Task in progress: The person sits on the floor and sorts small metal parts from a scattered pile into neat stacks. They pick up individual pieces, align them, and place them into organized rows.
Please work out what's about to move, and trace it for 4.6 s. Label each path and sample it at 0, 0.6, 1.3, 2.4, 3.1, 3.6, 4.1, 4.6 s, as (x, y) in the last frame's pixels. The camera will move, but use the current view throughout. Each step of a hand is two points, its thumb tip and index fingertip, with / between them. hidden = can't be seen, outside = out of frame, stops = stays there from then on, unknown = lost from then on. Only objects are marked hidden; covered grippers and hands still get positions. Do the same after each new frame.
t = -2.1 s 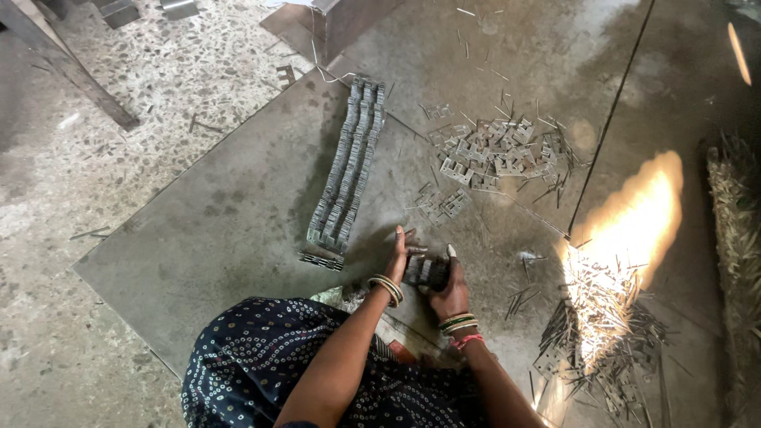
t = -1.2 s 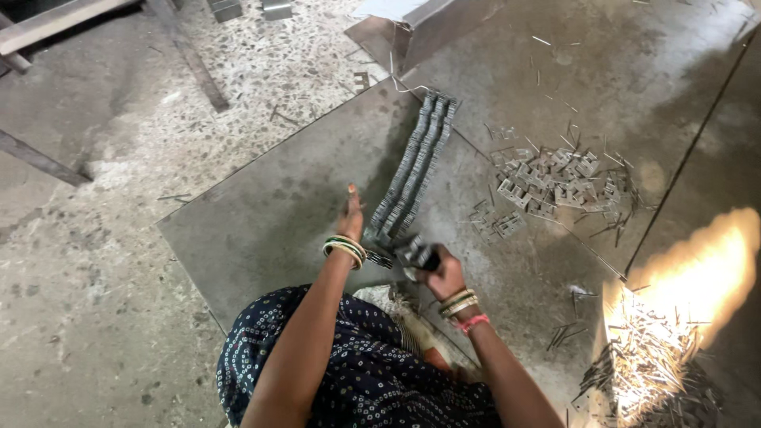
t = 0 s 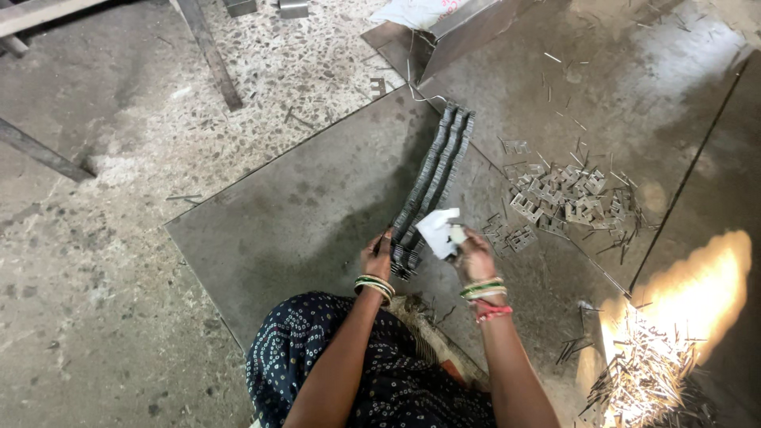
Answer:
small stack of E-shaped metal plates: (438, 232) (428, 243) (460, 291) (456, 299) (426, 265) (415, 243) (425, 237) (441, 233)
right hand: (455, 236)/(451, 226) (442, 249)/(438, 243) (466, 305)/(471, 289) (441, 311)/(472, 295) (423, 273)/(426, 266) (422, 257)/(427, 238) (424, 247)/(428, 236) (442, 248)/(446, 238)

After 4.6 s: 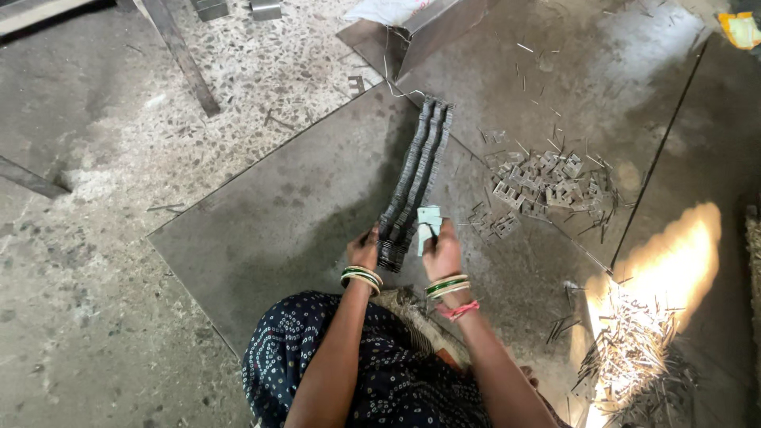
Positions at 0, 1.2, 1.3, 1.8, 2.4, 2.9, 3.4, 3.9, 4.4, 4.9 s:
small stack of E-shaped metal plates: (428, 226) (407, 229) (405, 236) (410, 246) (450, 260) (437, 270) (403, 247) (428, 226) (407, 272) (399, 261)
left hand: (377, 227)/(375, 226) (380, 229)/(376, 226) (382, 230)/(373, 225) (381, 224)/(377, 230) (380, 231)/(379, 225) (373, 232)/(370, 225) (373, 233)/(368, 230) (364, 220)/(364, 228) (384, 240)/(369, 213) (390, 235)/(369, 214)
right hand: (430, 240)/(433, 230) (418, 240)/(411, 232) (415, 248)/(417, 233) (416, 269)/(419, 254) (448, 270)/(456, 258) (436, 274)/(436, 271) (408, 254)/(401, 241) (449, 252)/(446, 235) (413, 262)/(415, 253) (409, 246)/(405, 247)

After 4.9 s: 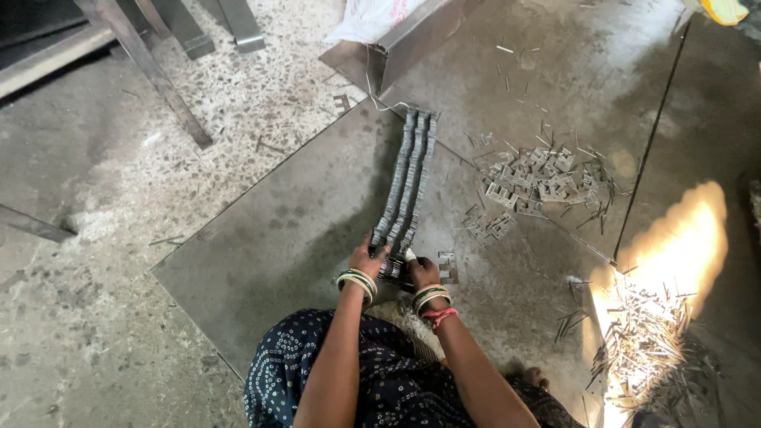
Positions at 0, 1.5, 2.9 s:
left hand: (391, 246)/(369, 227) (389, 256)/(369, 233) (362, 233)/(364, 224)
right hand: (410, 255)/(406, 256) (411, 282)/(414, 257) (418, 253)/(426, 240)

